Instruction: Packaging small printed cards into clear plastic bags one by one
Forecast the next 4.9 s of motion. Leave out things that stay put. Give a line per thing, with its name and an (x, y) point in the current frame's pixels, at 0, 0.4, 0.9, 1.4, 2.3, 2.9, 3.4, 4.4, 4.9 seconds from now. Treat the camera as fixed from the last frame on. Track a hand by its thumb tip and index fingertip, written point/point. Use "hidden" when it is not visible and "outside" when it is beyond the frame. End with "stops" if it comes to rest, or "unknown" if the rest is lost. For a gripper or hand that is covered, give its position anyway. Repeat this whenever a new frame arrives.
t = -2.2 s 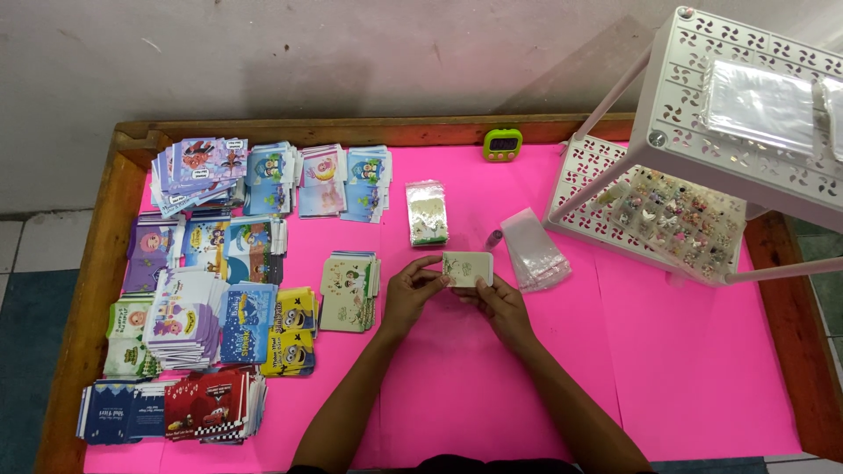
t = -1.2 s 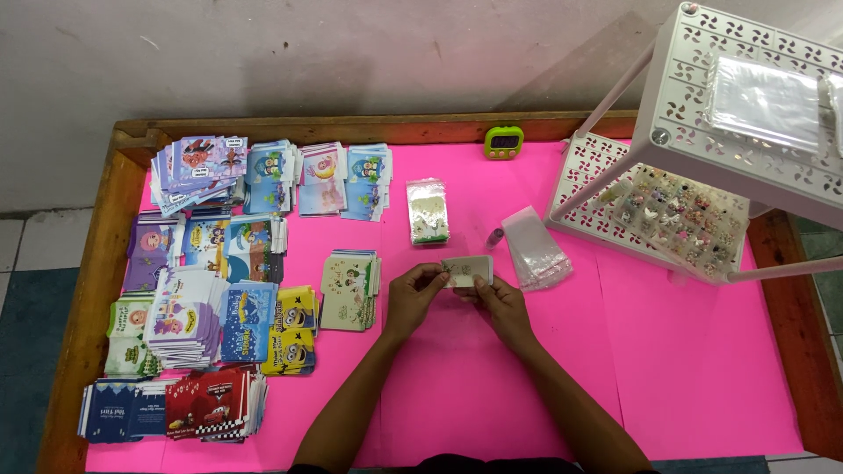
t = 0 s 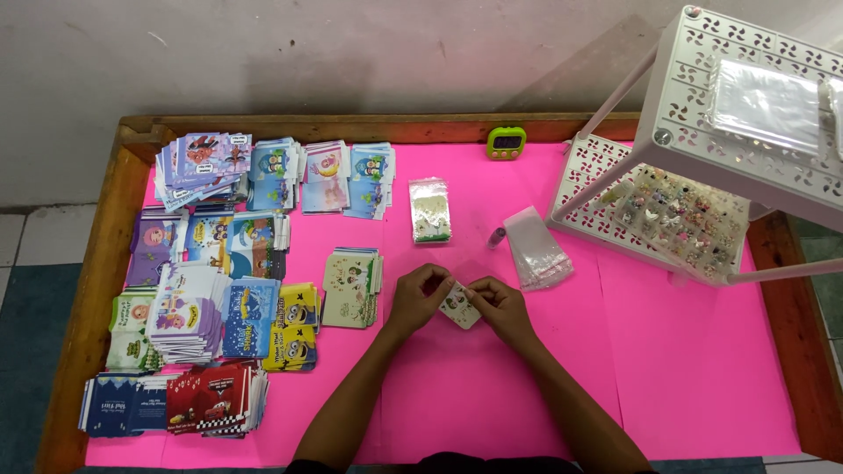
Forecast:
small beige and green printed card: (460, 307) (459, 317) (456, 310) (428, 284) (448, 296) (467, 284) (470, 269) (460, 263) (468, 300)
left hand: (452, 279)/(451, 279) (456, 286)/(456, 285) (447, 276)/(450, 281) (413, 257)/(418, 261) (437, 269)/(438, 271) (450, 276)/(448, 274) (460, 283)/(454, 274) (446, 277)/(445, 267) (461, 286)/(459, 274)
right hand: (467, 294)/(463, 289) (463, 293)/(456, 301) (467, 291)/(465, 300) (478, 301)/(476, 310) (469, 294)/(467, 293) (475, 282)/(476, 276) (468, 286)/(487, 262) (496, 274)/(512, 255) (474, 286)/(471, 280)

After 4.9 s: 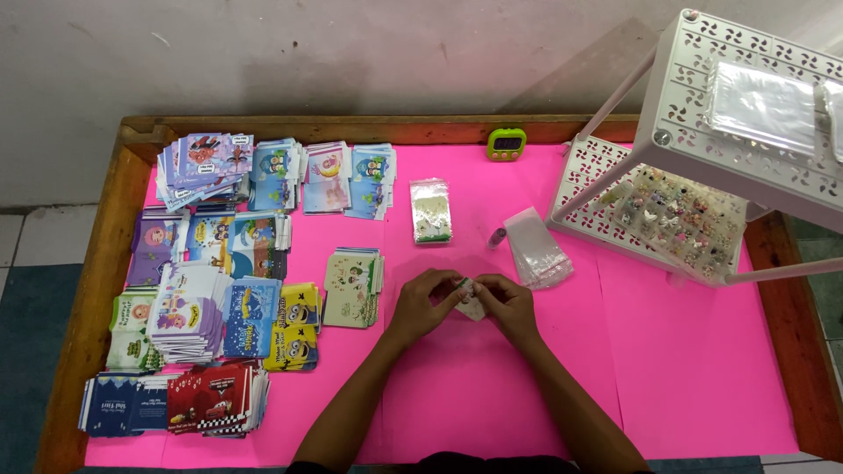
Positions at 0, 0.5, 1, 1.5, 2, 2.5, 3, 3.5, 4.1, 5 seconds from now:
small beige and green printed card: (470, 302) (474, 306) (457, 301) (448, 292) (472, 293) stops
clear plastic bag: (536, 248) (536, 248) (536, 248) (536, 248) (536, 248) (533, 247) (512, 272) (434, 259) (423, 261) (443, 281)
left hand: (464, 288)/(462, 276) (468, 293)/(466, 280) (447, 274)/(446, 278) (429, 268)/(431, 272) (455, 284)/(453, 262) (465, 301)/(464, 295) (477, 312)/(471, 279) (429, 268)/(413, 242) (426, 262)/(415, 243) (446, 273)/(444, 252)
right hand: (476, 288)/(473, 282) (475, 290)/(473, 287) (472, 294)/(471, 294) (484, 287)/(482, 281) (508, 276)/(512, 271) (540, 263)/(549, 260) (509, 284)/(515, 286) (467, 300)/(486, 275) (469, 294)/(480, 274) (474, 295)/(485, 281)

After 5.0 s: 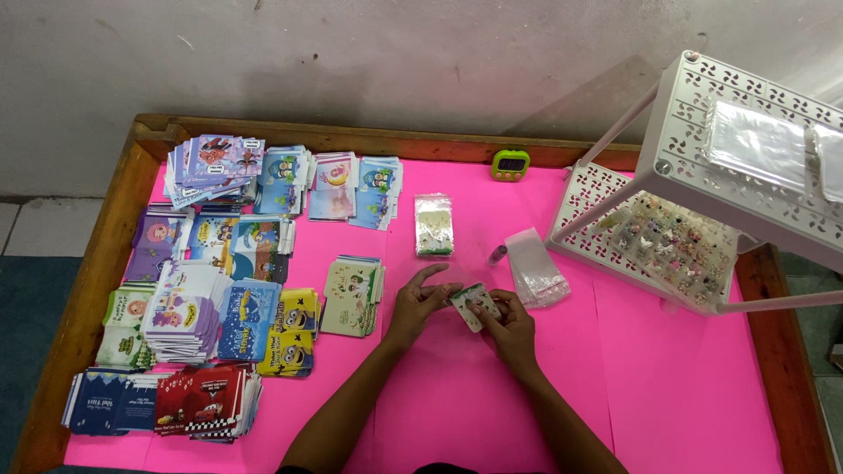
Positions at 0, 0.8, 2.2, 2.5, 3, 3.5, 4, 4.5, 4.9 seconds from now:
small beige and green printed card: (476, 307) (465, 298) (472, 290) (471, 290) (470, 290) (457, 281) (481, 296) (474, 288) (472, 287)
clear plastic bag: (445, 292) (459, 293) (478, 297) (477, 298) (477, 299) (464, 285) (486, 294) (476, 280) (474, 279)
left hand: (447, 286)/(446, 265) (447, 288)/(439, 258) (456, 299)/(452, 273) (457, 302)/(453, 276) (452, 295)/(450, 283) (437, 281)/(437, 271) (479, 316)/(472, 303) (457, 295)/(457, 287) (458, 293)/(455, 286)
right hand: (473, 309)/(485, 296) (480, 307)/(484, 300) (481, 305)/(487, 305) (479, 305)/(482, 302) (477, 303)/(483, 307) (486, 301)/(484, 293) (493, 302)/(487, 314) (493, 301)/(484, 301) (486, 301)/(482, 304)

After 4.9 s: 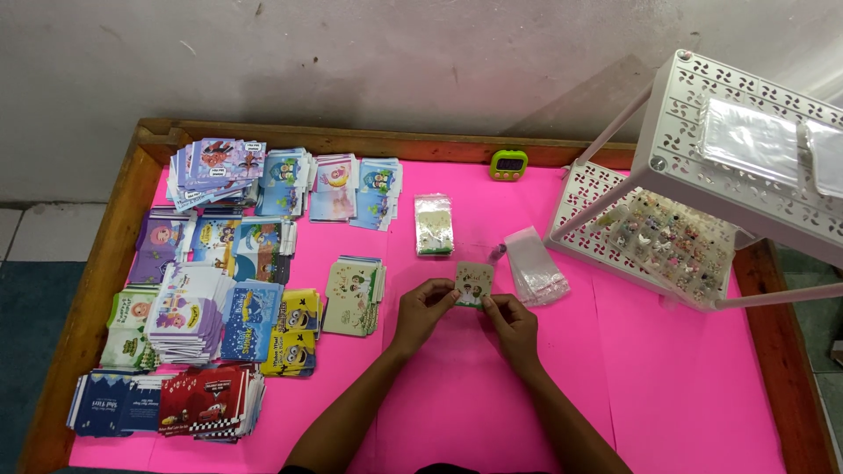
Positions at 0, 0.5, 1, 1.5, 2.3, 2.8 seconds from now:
small beige and green printed card: (473, 286) (474, 285) (484, 327) (488, 330) (484, 286) (481, 283)
clear plastic bag: (474, 278) (476, 276) (494, 317) (495, 323) (486, 279) (483, 275)
left hand: (459, 292)/(456, 285) (460, 294)/(457, 287) (471, 317)/(472, 314) (473, 321)/(475, 318) (469, 303)/(467, 293) (465, 301)/(463, 293)
right hand: (486, 300)/(483, 303) (492, 299)/(485, 299) (475, 315)/(479, 309) (486, 308)/(489, 310) (485, 301)/(488, 284) (495, 299)/(491, 294)

